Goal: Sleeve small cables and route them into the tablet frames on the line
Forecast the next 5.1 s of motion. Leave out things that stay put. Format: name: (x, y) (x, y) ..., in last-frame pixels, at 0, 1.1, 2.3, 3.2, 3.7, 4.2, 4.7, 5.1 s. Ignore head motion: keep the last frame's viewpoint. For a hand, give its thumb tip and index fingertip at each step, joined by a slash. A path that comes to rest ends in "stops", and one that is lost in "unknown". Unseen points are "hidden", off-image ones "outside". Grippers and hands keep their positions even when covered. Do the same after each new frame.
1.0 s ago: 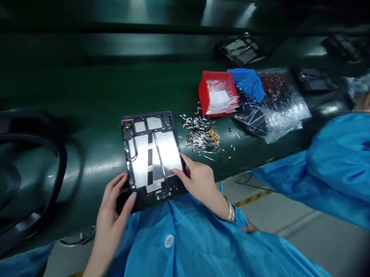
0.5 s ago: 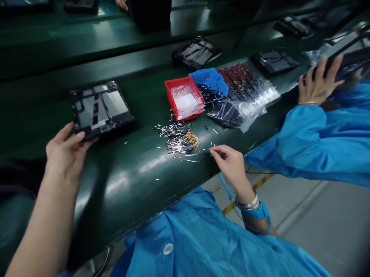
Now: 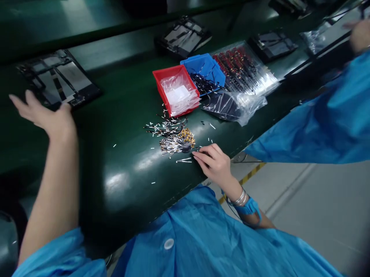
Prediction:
open black tablet frame with silver panels: (59, 79) (61, 90) hidden hidden hidden hidden hidden hidden
left hand: (78, 106)/(40, 82) (192, 179)/(197, 161) stops
right hand: (196, 156)/(192, 155) (208, 124)/(205, 125) (195, 144)/(195, 146) (195, 145)/(192, 146) (199, 142)/(193, 141) (204, 128)/(202, 131) (197, 150)/(196, 153) (195, 151)/(193, 152)

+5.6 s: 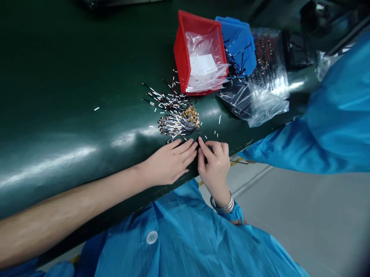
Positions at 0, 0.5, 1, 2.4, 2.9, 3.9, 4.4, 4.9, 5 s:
open black tablet frame with silver panels: (119, 2) (119, 2) (119, 2) (119, 2) (119, 2) outside outside outside outside
thin black cable: hidden hidden (196, 148) (179, 50) (150, 91) (173, 56) (170, 76) (174, 92) (172, 95)
left hand: (190, 170)/(197, 151) (181, 149)/(191, 145) (181, 141)/(192, 141) (156, 92)/(161, 74) (156, 105)/(160, 55) outside unknown
right hand: (201, 150)/(195, 138) (199, 154)/(198, 155) (200, 156)/(198, 165) (196, 49)/(182, 51) (159, 85)/(151, 95) (182, 72)/(166, 54) (181, 84)/(168, 79) (182, 88)/(176, 95) (180, 92)/(177, 100)

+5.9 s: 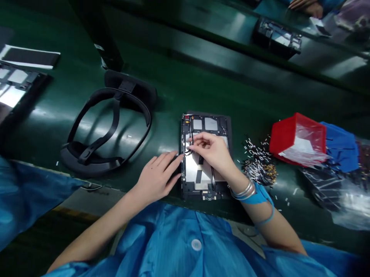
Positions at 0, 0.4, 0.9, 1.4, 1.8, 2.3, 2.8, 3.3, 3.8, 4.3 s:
open black tablet frame with silver panels: (206, 156) (206, 156) (206, 156) (206, 156) (206, 156) (206, 156) (206, 156) (255, 101) (318, 89) (318, 89)
thin black cable: (188, 150) (189, 148) (191, 145) (191, 145) (191, 140) (191, 143) (192, 146) hidden hidden hidden
left hand: (178, 171)/(182, 157) (182, 169)/(183, 156) (186, 175)/(188, 155) (186, 173)/(187, 155) (188, 174)/(189, 159) (193, 165)/(194, 148) (184, 185)/(187, 168) (206, 105)/(204, 94) (230, 91)/(244, 67) (264, 190)/(273, 180)
right hand: (187, 146)/(188, 142) (191, 142)/(191, 144) (191, 134)/(193, 136) (191, 136)/(194, 138) (191, 135)/(194, 138) (210, 129)/(211, 133) (225, 170)/(228, 165) (297, 195)/(286, 192) (278, 186)/(271, 184) (276, 191)/(272, 191)

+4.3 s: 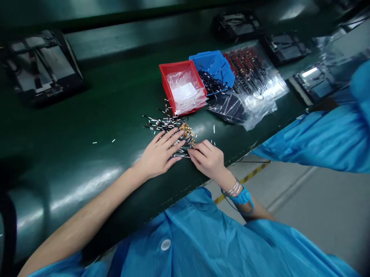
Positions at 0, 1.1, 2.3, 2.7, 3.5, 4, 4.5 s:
left hand: (181, 158)/(186, 141) (183, 168)/(188, 160) (183, 170)/(188, 164) (183, 170)/(189, 163) (184, 170)/(189, 163) (185, 174)/(190, 164) (185, 175)/(191, 163)
right hand: (189, 151)/(187, 153) (231, 113)/(231, 112) (245, 128)/(240, 131) (209, 142)/(206, 143) (208, 145)/(206, 146) (192, 150)/(191, 152) (192, 150)/(187, 152)

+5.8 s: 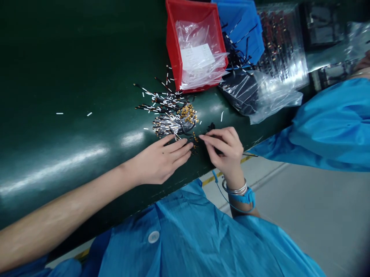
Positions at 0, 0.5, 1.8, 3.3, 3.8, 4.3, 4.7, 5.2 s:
right hand: (207, 140)/(197, 138) (214, 133)/(206, 131) (209, 123)/(208, 125) (210, 119)/(207, 122) (200, 137)/(197, 140) (199, 143)/(191, 139) (198, 144)/(191, 140) (192, 159)/(190, 160)

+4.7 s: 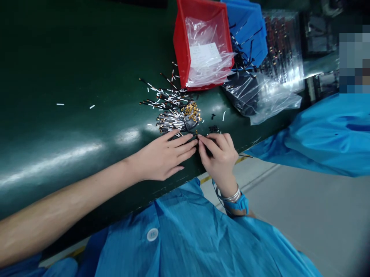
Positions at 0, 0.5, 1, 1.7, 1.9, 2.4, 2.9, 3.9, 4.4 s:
thin black cable: hidden (194, 154) (192, 155) (187, 143) (176, 135) (162, 110) (174, 59) (140, 92) (164, 72)
left hand: (184, 168)/(196, 150) (182, 156)/(192, 148) (179, 156)/(190, 152) (189, 151)/(179, 159) (185, 142)/(174, 146) (163, 120)/(167, 118) (146, 95)/(154, 85) (145, 113)/(150, 63) unknown
right hand: (201, 142)/(195, 138) (195, 156)/(193, 157) (199, 159)/(196, 165) (197, 147)/(192, 146) (188, 139)/(180, 136) (169, 115)/(157, 114) (187, 55)/(171, 55) (152, 93)/(135, 91) (170, 76)/(160, 71)

